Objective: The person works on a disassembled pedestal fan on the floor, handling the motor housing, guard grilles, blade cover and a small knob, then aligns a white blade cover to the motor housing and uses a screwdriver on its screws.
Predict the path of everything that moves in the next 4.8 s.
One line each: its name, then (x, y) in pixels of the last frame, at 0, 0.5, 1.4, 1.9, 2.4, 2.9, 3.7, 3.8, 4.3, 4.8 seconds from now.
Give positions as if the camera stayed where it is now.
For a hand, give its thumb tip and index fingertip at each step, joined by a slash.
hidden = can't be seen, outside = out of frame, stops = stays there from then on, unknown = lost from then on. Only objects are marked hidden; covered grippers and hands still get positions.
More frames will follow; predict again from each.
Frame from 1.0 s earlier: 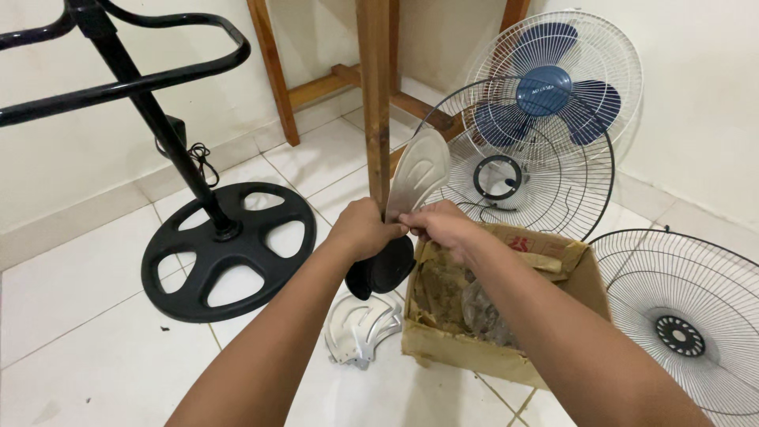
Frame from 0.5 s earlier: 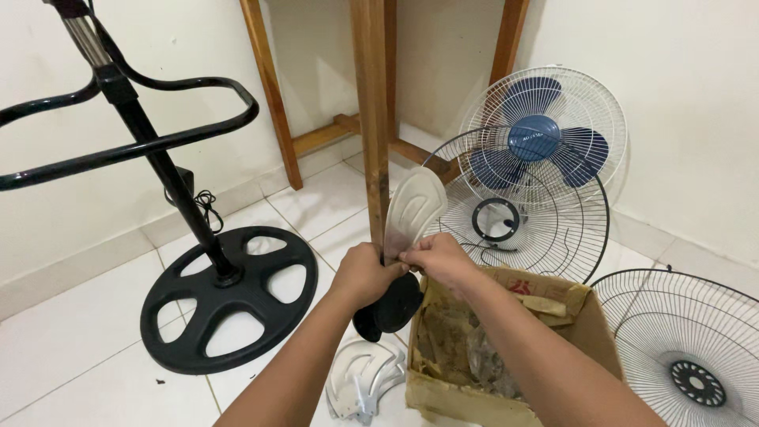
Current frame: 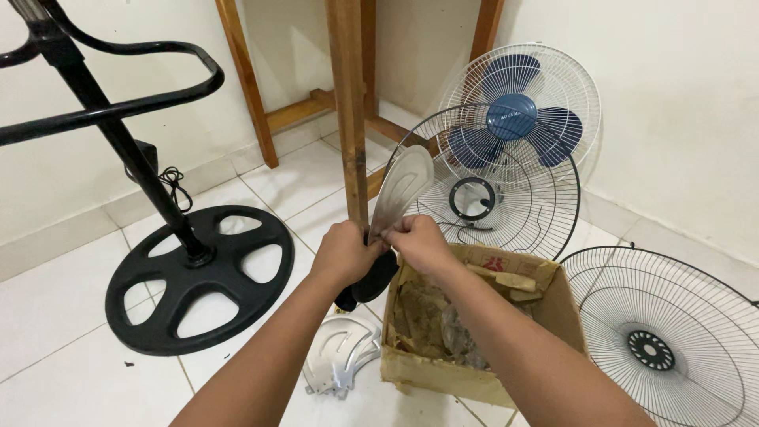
white fan blade: (402, 190) (412, 186) (403, 184) (251, 239) (250, 281) (269, 276) (264, 267) (270, 262) (344, 208) (402, 214)
black round fan hub: (371, 276) (373, 267) (366, 273) (262, 319) (245, 365) (267, 355) (263, 346) (269, 341) (332, 294) (364, 279)
stack of silver fan blades: (340, 352) (340, 352) (340, 352) (340, 352) (355, 349) (365, 319) (349, 324) (351, 321) (349, 336) (349, 336)
left hand: (385, 246)/(372, 244) (388, 243)/(373, 239) (385, 241)/(372, 230) (266, 276)/(252, 284) (251, 324)/(233, 329) (270, 320)/(255, 325) (265, 309)/(253, 317) (273, 304)/(261, 313) (345, 255)/(328, 260) (384, 262)/(369, 256)
right hand: (381, 232)/(385, 241) (386, 229)/(385, 241) (387, 225)/(385, 237) (378, 323)/(382, 317) (326, 368)/(312, 357) (358, 302)/(359, 303) (330, 360)/(329, 352) (334, 355)/(325, 348) (340, 253)/(340, 251) (372, 249)/(370, 253)

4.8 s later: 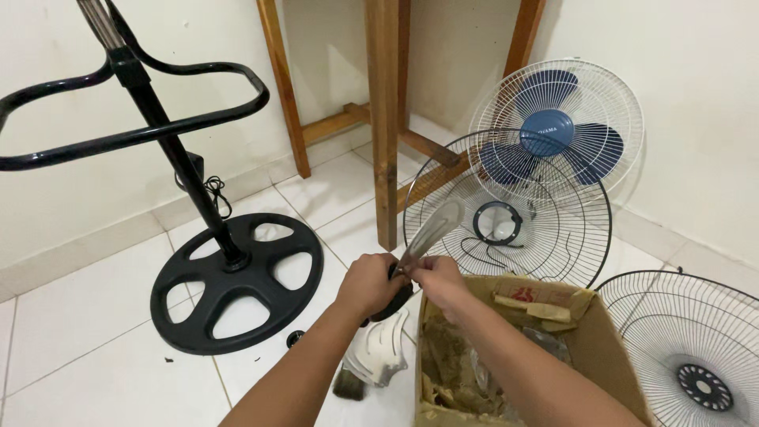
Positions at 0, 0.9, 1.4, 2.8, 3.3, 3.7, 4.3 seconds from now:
white fan blade: (432, 231) outside outside outside outside (277, 189) (288, 210)
black round fan hub: (393, 294) outside outside outside (216, 48) (331, 259) (325, 277)
orange and black screwdriver: hidden outside outside outside outside (346, 165) (326, 221)
left hand: (412, 278)/(398, 272) outside outside outside outside/(203, 35) (296, 217)/(313, 225) (298, 236)/(316, 241)
right hand: (401, 265)/(399, 268) outside/(346, 15) outside outside outside (342, 188)/(379, 151) (325, 230)/(347, 198)

